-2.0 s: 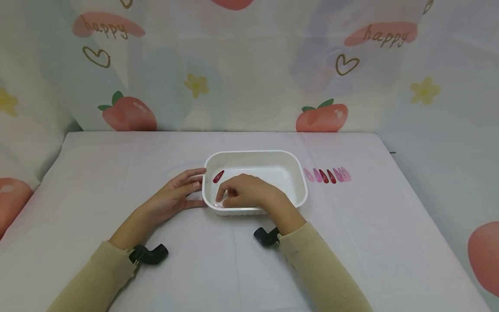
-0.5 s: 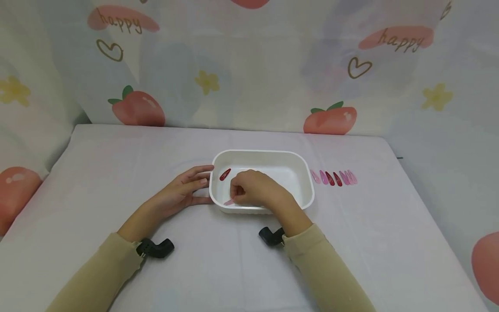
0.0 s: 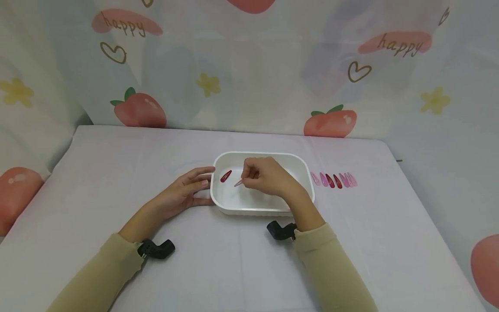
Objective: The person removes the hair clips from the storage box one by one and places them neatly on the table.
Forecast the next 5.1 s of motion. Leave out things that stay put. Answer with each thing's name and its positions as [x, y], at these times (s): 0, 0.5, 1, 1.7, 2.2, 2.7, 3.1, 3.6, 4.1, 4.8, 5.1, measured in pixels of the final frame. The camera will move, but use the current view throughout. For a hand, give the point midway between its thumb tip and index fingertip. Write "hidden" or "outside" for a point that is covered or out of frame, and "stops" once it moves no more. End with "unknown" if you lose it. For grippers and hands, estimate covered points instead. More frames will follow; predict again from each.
light pink hair clip: [239, 183] [260, 170] [307, 151] [325, 142] [335, 145] [337, 151] [337, 157] [334, 160] stops
right hand: [255, 182] [274, 172] [316, 158] [332, 140] [340, 142] [341, 146] [341, 153] [340, 158] [339, 160] stops

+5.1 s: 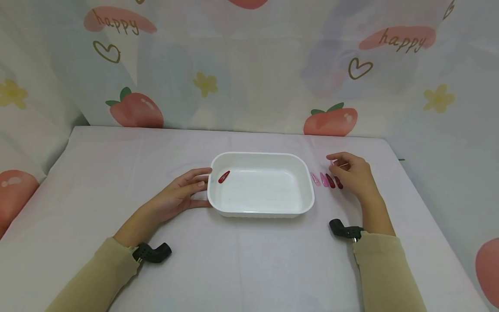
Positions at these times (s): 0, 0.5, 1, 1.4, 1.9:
light pink hair clip: [332, 162] [332, 162] [342, 166] [345, 163] [345, 167]
right hand: [337, 160] [338, 161] [346, 166] [351, 162] [351, 165]

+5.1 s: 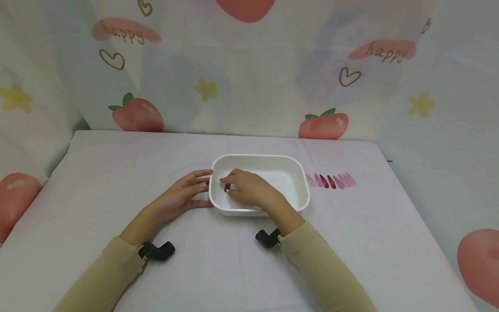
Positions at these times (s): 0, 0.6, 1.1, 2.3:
dark red hair clip: [228, 186] [246, 199] [279, 178] [363, 172]
right hand: [236, 189] [253, 197] [284, 177] [368, 165]

